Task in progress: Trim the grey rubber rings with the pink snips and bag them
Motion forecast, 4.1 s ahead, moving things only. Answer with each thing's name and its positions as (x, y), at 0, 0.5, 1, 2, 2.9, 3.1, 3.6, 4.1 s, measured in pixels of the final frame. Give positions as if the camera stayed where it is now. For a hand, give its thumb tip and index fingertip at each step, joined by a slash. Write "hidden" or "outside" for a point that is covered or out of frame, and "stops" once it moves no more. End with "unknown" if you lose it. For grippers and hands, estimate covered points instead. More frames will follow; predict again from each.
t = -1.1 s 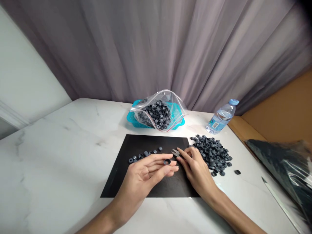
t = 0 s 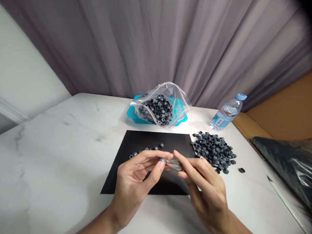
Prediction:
small metal-bladed snips: (175, 166) (176, 166) (175, 166) (180, 162) (178, 158) (177, 160) (174, 165) (175, 167)

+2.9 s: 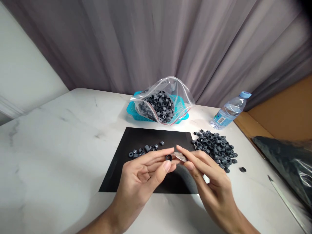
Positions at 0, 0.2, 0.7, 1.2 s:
small metal-bladed snips: (180, 157) (179, 158) (176, 163) (176, 165)
left hand: (170, 163)/(173, 151) (170, 163)/(174, 152) (169, 163)/(174, 157) (169, 163)/(174, 158)

